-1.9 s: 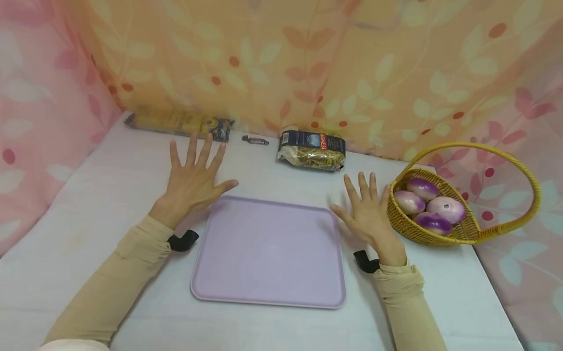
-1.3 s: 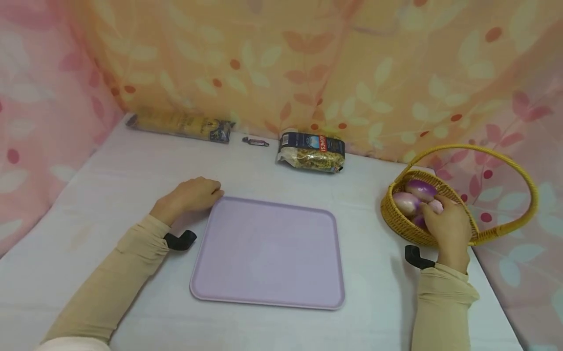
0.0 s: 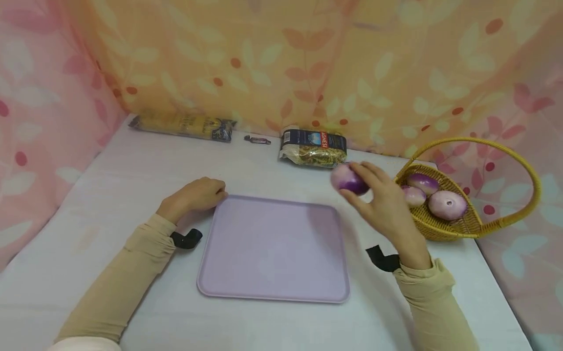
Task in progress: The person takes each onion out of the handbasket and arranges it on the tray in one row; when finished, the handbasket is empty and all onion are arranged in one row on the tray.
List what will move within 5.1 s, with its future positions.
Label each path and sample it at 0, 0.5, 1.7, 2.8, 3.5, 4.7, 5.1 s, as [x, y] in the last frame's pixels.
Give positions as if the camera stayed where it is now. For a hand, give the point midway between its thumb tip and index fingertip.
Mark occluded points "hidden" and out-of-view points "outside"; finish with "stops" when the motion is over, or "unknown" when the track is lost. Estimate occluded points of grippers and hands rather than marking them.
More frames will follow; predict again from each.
purple onion: [349, 179] [275, 221] [230, 224] stops
purple and white onion: [413, 197] [413, 197] [413, 197] [406, 194] [408, 177] [299, 223] [274, 225]
right hand: [347, 180] [268, 222] [239, 218] [406, 188] [409, 176] [295, 227] [270, 226]

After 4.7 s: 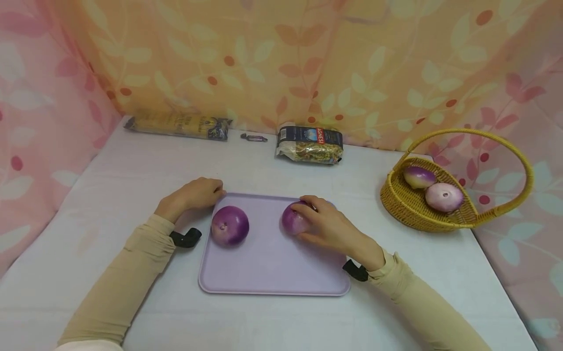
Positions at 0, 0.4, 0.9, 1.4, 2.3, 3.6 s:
purple and white onion: [297, 219] [272, 221] [258, 224] stops
pale purple onion: [444, 197] [444, 197] [444, 197] [444, 197] [444, 197] [396, 175]
right hand: [294, 224] [269, 223] [255, 226] [254, 226] [404, 162] [396, 161]

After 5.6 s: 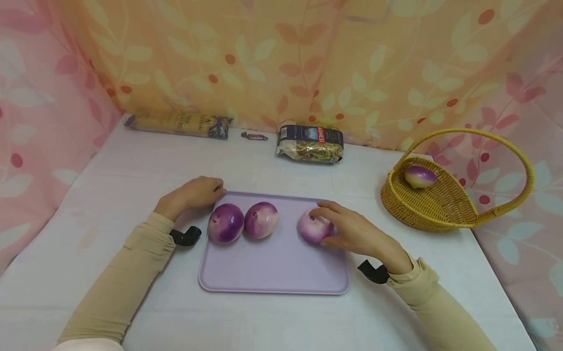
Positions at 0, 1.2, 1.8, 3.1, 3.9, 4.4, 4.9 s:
pale purple onion: [315, 225] [292, 219] stops
dark purple onion: [420, 176] [420, 176] [420, 176] [416, 172] [422, 173] [413, 169] [368, 191]
right hand: [315, 231] [288, 223] [302, 206] [415, 170] [423, 173] [407, 170] [368, 197]

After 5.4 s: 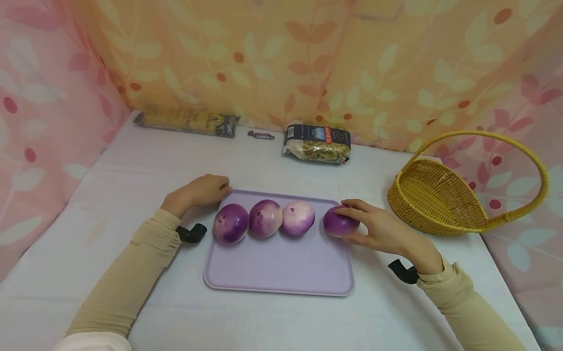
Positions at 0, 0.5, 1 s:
dark purple onion: [340, 221] [331, 223] [327, 221]
right hand: [339, 227] [330, 224] [328, 218]

